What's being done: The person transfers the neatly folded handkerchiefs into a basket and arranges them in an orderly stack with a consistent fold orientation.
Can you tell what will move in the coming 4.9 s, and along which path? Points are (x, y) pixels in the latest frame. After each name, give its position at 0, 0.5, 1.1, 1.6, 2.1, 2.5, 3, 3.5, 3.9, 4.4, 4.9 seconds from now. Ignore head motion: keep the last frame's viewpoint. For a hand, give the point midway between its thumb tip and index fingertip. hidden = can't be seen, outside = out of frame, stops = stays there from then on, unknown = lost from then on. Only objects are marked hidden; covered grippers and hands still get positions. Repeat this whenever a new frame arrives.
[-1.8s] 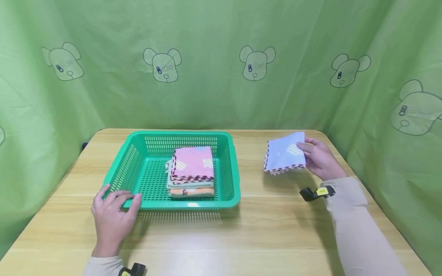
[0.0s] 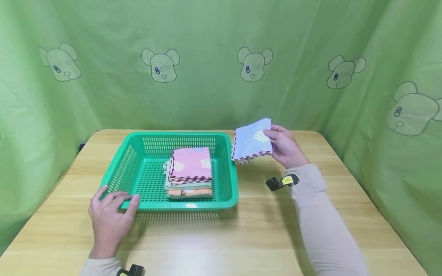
folded light blue handkerchief with striped trim: (253, 140) (244, 139) (234, 139) (225, 139) (217, 141) (212, 140) (204, 140) (197, 141) (188, 144) (180, 147) (185, 155)
right hand: (273, 129) (265, 128) (254, 127) (245, 127) (238, 127) (233, 126) (225, 127) (218, 128) (210, 130) (202, 134) (206, 143)

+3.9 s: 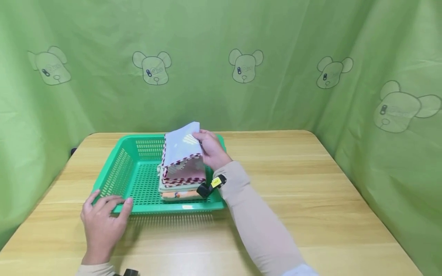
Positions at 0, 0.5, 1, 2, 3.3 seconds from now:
folded light blue handkerchief with striped trim: (182, 146) (174, 149) (178, 156) (184, 158) (186, 159)
right hand: (203, 132) (195, 136) (199, 144) (210, 149) (213, 153)

